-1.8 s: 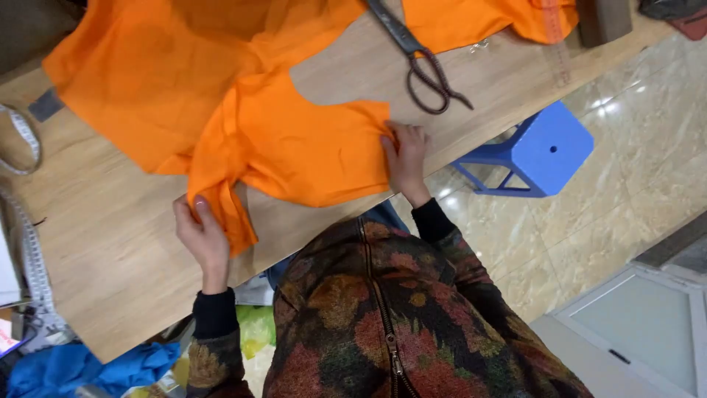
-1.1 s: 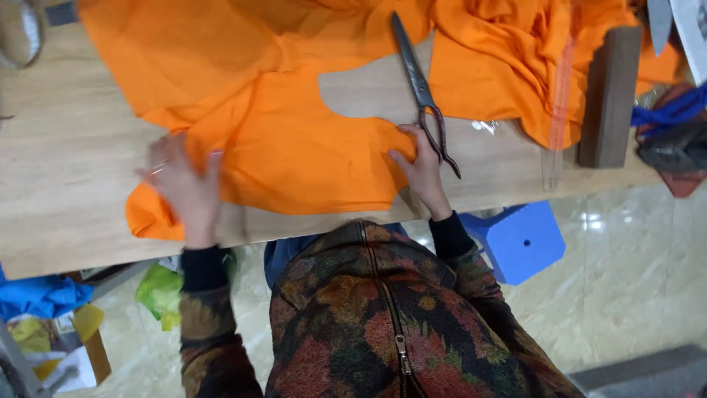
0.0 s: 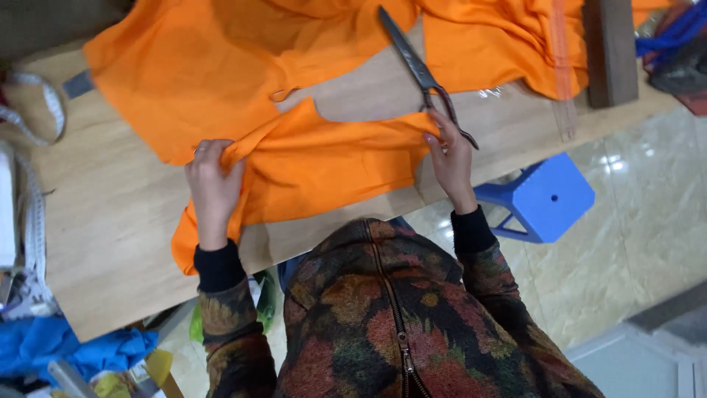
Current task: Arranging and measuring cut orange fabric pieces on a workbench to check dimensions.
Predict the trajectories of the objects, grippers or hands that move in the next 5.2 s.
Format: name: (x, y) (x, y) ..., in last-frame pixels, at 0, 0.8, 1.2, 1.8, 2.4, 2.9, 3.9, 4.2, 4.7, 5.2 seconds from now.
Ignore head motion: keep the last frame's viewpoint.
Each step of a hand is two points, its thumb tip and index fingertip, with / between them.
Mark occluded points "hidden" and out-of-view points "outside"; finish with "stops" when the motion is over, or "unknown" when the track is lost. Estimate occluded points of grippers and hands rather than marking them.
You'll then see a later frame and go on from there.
long orange cut bodice panel: (304, 166) (273, 119) (266, 109) (273, 126) (276, 123) (276, 123) (276, 123) (276, 123) (278, 136) (288, 128)
large tailor's scissors: (426, 82) (426, 82) (426, 82) (426, 82) (431, 82) (442, 50) (437, 35) stops
left hand: (242, 159)/(233, 144) (192, 140)/(182, 119) (236, 187)/(235, 183) (291, 201)/(279, 191) (337, 155)/(330, 122) (338, 153)/(330, 121) (335, 153)/(327, 124) (336, 155)/(328, 125) (307, 141)/(291, 109) (297, 124)/(272, 100)
right hand: (430, 133)/(433, 107) (451, 93)/(443, 84) (446, 138)/(433, 117) (444, 143)/(437, 137) (461, 122)/(467, 112) (470, 93)/(480, 82) (464, 80)/(477, 66) (467, 75)/(479, 62) (393, 133)/(394, 103) (388, 97)/(385, 65)

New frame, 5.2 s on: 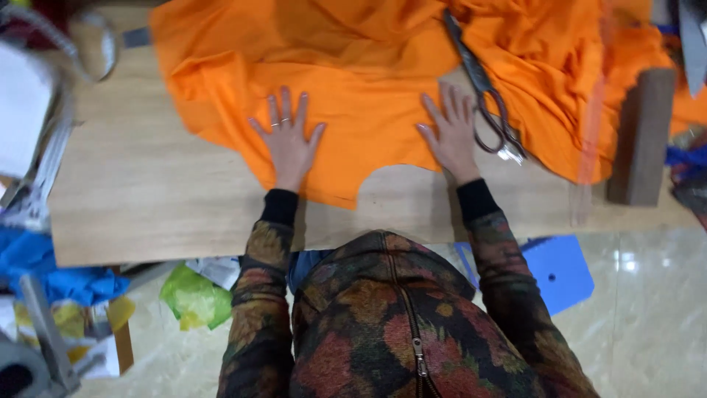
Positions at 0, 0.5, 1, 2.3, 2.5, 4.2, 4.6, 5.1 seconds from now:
long orange cut bodice panel: (315, 124) (326, 120) (292, 118) stops
smaller orange darted bodice panel: (700, 109) (700, 109) (700, 109) (700, 109) (700, 109) (674, 103) (423, 179) (325, 152)
left hand: (323, 122)/(307, 94) (323, 125)/(304, 95) (318, 128)/(302, 100) (325, 124)/(306, 96) (325, 124)/(304, 97) (311, 130)/(288, 99) (360, 184)/(319, 110) (282, 132)/(319, 123)
right hand: (415, 124)/(421, 94) (433, 162)/(447, 134) (454, 158)/(470, 138) (656, 145)/(685, 128) (677, 133)/(701, 113) outside (458, 88)/(458, 81) (370, 121)/(371, 100)

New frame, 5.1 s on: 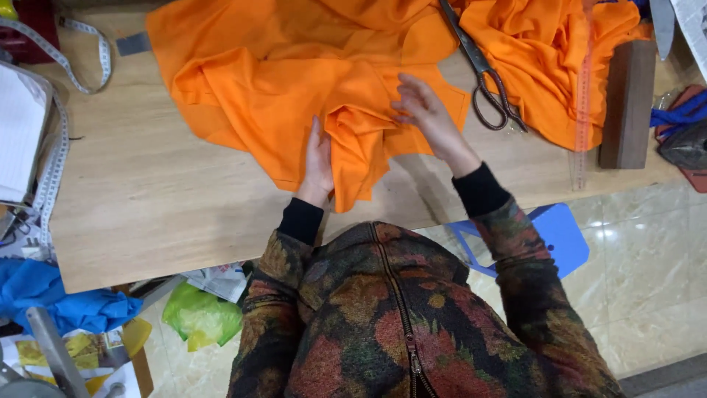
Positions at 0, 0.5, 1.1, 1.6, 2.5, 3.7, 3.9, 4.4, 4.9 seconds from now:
long orange cut bodice panel: (293, 113) (293, 113) (293, 113) (293, 113) (293, 113) (336, 27) (331, 32) (331, 32) (329, 44)
smaller orange darted bodice panel: (359, 133) (369, 129) (376, 128) (391, 148) (390, 172) (327, 114) (328, 122) (347, 182) (351, 176)
large orange fabric sheet: (287, 31) (287, 31) (287, 31) (287, 31) (287, 31) outside outside stops
left hand: (313, 117)/(346, 106) (328, 110)/(354, 106) (330, 120)/(301, 115) (422, 145)/(434, 114) (349, 143)/(351, 132) (289, 77)/(297, 57) (289, 98)/(298, 80) (303, 139)/(301, 138) (317, 96)/(313, 84)
right hand: (405, 95)/(400, 77) (392, 145)/(401, 115) (393, 152)/(398, 143) (392, 161)/(398, 159) (449, 185)/(458, 180) (407, 61)/(413, 62) (423, 99)/(427, 93) (431, 141)/(437, 135) (421, 88)/(423, 70)

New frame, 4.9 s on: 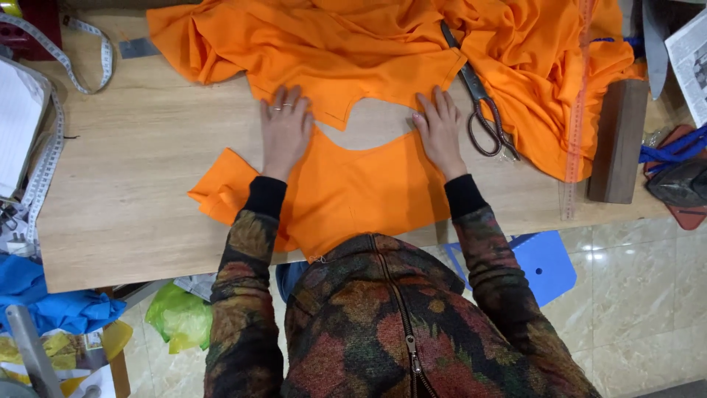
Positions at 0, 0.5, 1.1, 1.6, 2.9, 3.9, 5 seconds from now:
smaller orange darted bodice panel: (342, 193) (342, 193) (338, 191) (334, 197) (325, 198) stops
white measuring tape: (66, 94) (66, 94) (66, 94) (66, 94) (70, 90) (265, 182) (356, 162)
left hand: (313, 113)/(309, 101) (283, 116)/(270, 102) (280, 155)/(254, 140) (289, 182)/(270, 151) (89, 81)/(99, 88) (371, 215)/(375, 209) (386, 196)/(377, 203)
right hand: (416, 112)/(419, 95) (419, 125)/(420, 107) (432, 157)/(445, 136) (414, 185)/(423, 161) (424, 191)/(432, 166) (376, 223)/(376, 217) (382, 194)/(381, 186)

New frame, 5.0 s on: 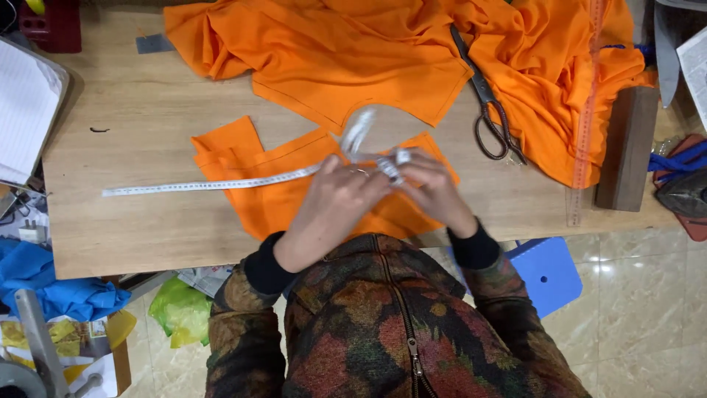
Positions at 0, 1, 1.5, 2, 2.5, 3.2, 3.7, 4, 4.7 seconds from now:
white measuring tape: (359, 149) (505, 123) (523, 118) (544, 108) (548, 117) (532, 118) (527, 116) stops
left hand: (388, 183)/(379, 189) (369, 170)/(370, 173) (367, 180)/(366, 187) (359, 171)/(362, 175) (355, 175)/(358, 176) (362, 174)/(366, 172) (329, 148)/(315, 131) stops
right hand: (384, 184)/(384, 176) (463, 143)/(468, 127) (504, 145)/(493, 137) (497, 150)/(498, 124) (421, 161)/(421, 149) (378, 175)/(378, 170) (348, 161)/(353, 156) (345, 157)/(348, 156) (345, 151)/(344, 155)

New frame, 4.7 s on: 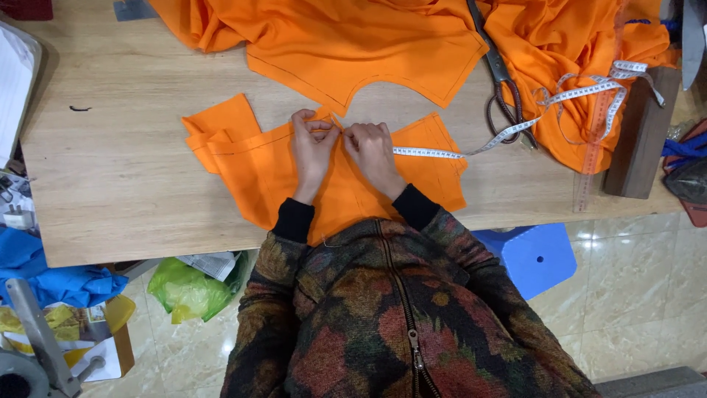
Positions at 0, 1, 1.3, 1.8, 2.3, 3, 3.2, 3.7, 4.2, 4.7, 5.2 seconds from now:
left hand: (335, 130)/(314, 114) (336, 131)/(313, 119) (338, 130)/(316, 120) (338, 129)/(318, 118) (339, 129)/(317, 118) (355, 133)/(357, 139) (355, 132)/(355, 141) (354, 133)/(356, 142) (374, 135)/(374, 141) stops
right hand: (347, 134)/(347, 139) (346, 135)/(346, 137) (346, 133)/(347, 137) (353, 147)/(359, 139) (364, 140)/(366, 141) (365, 142)/(368, 142) (380, 142)/(383, 142) (384, 137)/(387, 140) (383, 137)/(390, 140) (432, 125)/(435, 125) (446, 114)/(445, 114)

